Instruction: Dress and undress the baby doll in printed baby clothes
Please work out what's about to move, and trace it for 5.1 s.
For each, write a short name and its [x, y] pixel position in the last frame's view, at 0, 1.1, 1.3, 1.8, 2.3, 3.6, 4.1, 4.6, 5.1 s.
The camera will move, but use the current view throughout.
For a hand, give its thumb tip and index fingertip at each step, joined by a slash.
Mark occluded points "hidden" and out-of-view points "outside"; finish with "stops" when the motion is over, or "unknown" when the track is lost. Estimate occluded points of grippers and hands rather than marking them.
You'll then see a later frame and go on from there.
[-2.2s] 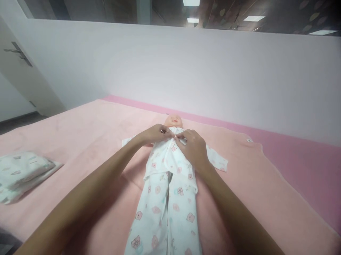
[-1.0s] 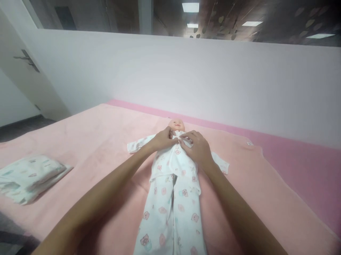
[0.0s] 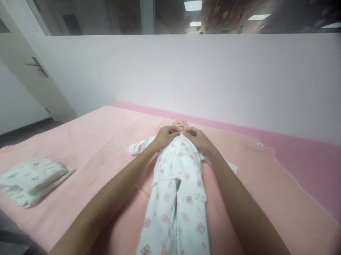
left hand: [181, 132]/[183, 135] [182, 135]/[182, 136] [182, 135]/[181, 135] [181, 136]/[182, 137] [182, 135]/[182, 139] [141, 141]/[142, 144] [136, 143]/[135, 148] [134, 141]/[133, 144] [135, 141]/[134, 143]
right hand: [183, 133]/[184, 133] [184, 137]/[184, 133] [184, 136]/[183, 133] [184, 136]/[184, 134] [184, 135]/[187, 133] [229, 163]/[227, 160] [235, 164]/[236, 162] [182, 136]/[183, 135] [181, 136]/[183, 135]

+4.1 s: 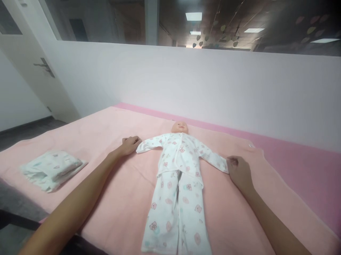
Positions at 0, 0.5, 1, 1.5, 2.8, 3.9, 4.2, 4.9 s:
white printed baby shirt: [181, 151] [178, 152] [179, 153] [179, 154] [181, 161] [183, 167] stops
white printed baby pants: [177, 203] [177, 203] [177, 203] [177, 203] [177, 203] [179, 224] [180, 234] [181, 218]
left hand: [142, 140]/[140, 145] [140, 139]/[138, 142] [140, 139]/[139, 141] [146, 144]/[144, 142] [156, 180]/[155, 177] outside/[143, 253] outside outside
right hand: [228, 160]/[229, 159] [183, 135]/[183, 135] [182, 135]/[184, 135] [189, 160]/[191, 154] [207, 190]/[213, 191] outside outside outside

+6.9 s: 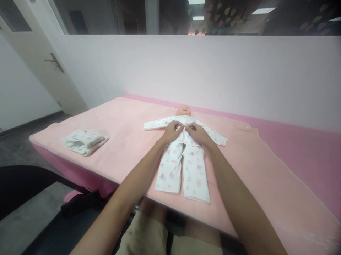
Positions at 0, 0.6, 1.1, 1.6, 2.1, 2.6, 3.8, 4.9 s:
left hand: [184, 126]/[182, 128] [184, 126]/[182, 128] [184, 127]/[182, 128] [184, 126]/[182, 128] [184, 125]/[182, 128] [185, 129]/[186, 126] [185, 120]/[182, 121] [186, 117]/[182, 120]
right hand: [185, 127]/[187, 131] [183, 128]/[189, 131] [185, 128]/[188, 130] [185, 129]/[188, 129] [186, 128]/[188, 129] [188, 128]/[189, 128] [184, 120]/[186, 122] [187, 120]/[188, 120]

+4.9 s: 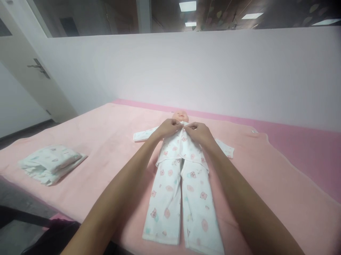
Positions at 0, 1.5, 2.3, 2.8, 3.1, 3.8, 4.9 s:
white printed baby pants: [182, 196] [182, 196] [182, 196] [182, 196] [180, 183] [180, 190] [184, 203]
left hand: [184, 126]/[179, 131] [181, 124]/[179, 126] [177, 156]/[172, 154] [131, 147]/[128, 153] [171, 136]/[167, 127] [180, 148]/[171, 143] [171, 190]/[163, 169]
right hand: [186, 129]/[186, 129] [184, 124]/[185, 124] [188, 158]/[191, 160] [240, 168]/[248, 175] [200, 141]/[203, 135] unknown

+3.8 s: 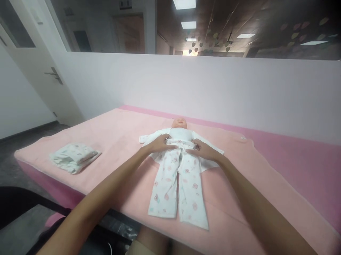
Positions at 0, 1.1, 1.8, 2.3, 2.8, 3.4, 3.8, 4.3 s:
white printed baby pants: [178, 177] [182, 193] [182, 200] [184, 204] [187, 224] outside hidden hidden
left hand: [178, 146]/[171, 144] [171, 178]/[165, 163] [171, 201]/[169, 171] [175, 206]/[169, 182] [171, 217]/[169, 200] outside [202, 250]/[185, 178] [235, 83]/[223, 62]

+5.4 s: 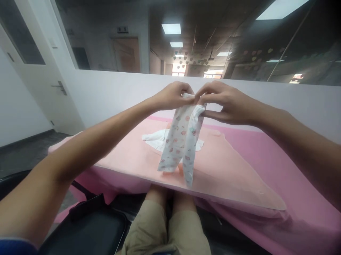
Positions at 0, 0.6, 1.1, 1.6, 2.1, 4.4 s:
white printed baby pants: [183, 135] [185, 136] [191, 136] [199, 134] [190, 150] [113, 136]
left hand: [198, 102]/[194, 101] [201, 90]/[196, 89] [180, 134]/[182, 127] [180, 181]/[184, 168] [154, 146]/[160, 146] [125, 127]/[121, 126]
right hand: [198, 114]/[197, 112] [189, 101]/[195, 92] [184, 98]/[188, 98] [196, 80]/[195, 93] unknown

